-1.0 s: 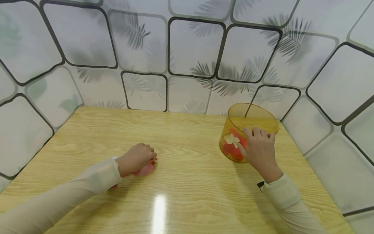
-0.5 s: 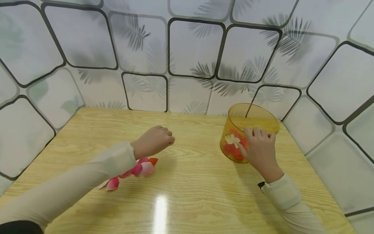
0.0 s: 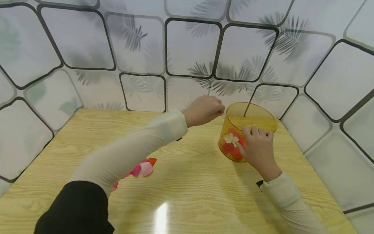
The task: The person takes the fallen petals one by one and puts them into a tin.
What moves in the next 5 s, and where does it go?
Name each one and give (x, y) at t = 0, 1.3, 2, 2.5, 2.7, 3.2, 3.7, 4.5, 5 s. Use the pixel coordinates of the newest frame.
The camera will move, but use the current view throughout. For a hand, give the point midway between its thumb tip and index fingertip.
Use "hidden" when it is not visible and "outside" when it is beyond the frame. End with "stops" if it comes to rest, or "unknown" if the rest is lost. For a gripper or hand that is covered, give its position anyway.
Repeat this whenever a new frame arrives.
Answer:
dark pink petal: hidden hidden hidden hidden hidden hidden hidden (134, 148) (144, 144)
light pink petal: (146, 169) (146, 169) (146, 169) (146, 169) (146, 169) (146, 169) (146, 169) (138, 157) (141, 161)
magenta petal: hidden hidden hidden (143, 160) (143, 160) (143, 160) (143, 160) (145, 154) (151, 161)
left hand: (219, 114) (243, 114) (179, 147) (141, 170) (138, 172) (140, 169) (137, 166) (139, 151) (148, 146)

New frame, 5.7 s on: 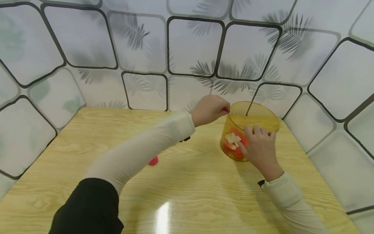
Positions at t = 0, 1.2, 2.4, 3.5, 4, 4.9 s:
light pink petal: (142, 160) (142, 160) (146, 160) (150, 148) (191, 122) hidden
left hand: (227, 114) (201, 126) (145, 158) (150, 150) (191, 124) (240, 114)

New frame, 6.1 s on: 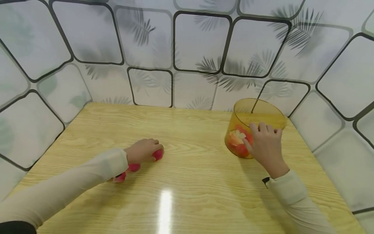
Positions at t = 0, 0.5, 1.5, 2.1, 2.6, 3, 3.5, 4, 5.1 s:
magenta petal: (158, 154) (158, 153) (167, 159) (172, 152) (227, 106) (254, 106) hidden hidden hidden
left hand: (159, 156) (159, 154) (170, 160) (175, 152) (230, 109) (257, 107) (252, 104) (191, 141) (158, 153)

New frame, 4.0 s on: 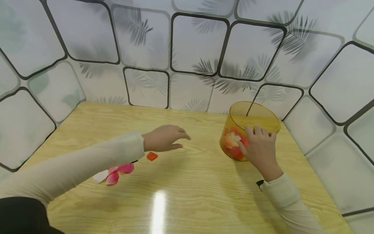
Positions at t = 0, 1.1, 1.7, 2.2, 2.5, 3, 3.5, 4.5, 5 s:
orange-red petal: (152, 156) (154, 155) (209, 110) (248, 111) (248, 113) (235, 126) (235, 126) hidden hidden
left hand: (187, 143) (153, 155) (212, 117) (249, 115) (251, 116) (249, 106) (199, 138) (139, 153) (138, 153)

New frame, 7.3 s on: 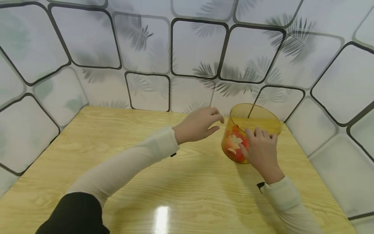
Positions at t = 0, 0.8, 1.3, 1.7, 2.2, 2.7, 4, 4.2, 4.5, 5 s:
pink petal: hidden hidden hidden hidden (138, 162) (173, 144) hidden hidden hidden hidden
magenta petal: (130, 169) (130, 169) (130, 169) (130, 169) (130, 169) (130, 169) (130, 169) (130, 169) (130, 169) (135, 163)
left hand: (221, 126) (150, 155) (129, 169) (129, 168) (140, 165) (177, 146) (204, 126) (174, 142) (140, 162) (134, 166)

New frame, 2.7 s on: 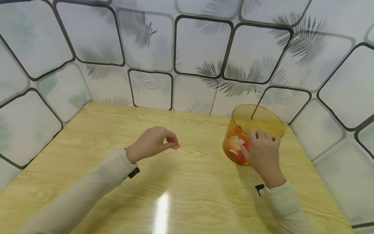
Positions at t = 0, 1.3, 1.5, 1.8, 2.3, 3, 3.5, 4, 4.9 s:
magenta petal: (131, 167) (131, 167) (131, 167) (131, 167) (135, 161) (162, 143) (223, 111) (241, 127) hidden
left hand: (178, 145) (205, 127) (175, 141) (141, 160) (135, 164) (164, 149) (226, 117) (248, 107) (171, 134)

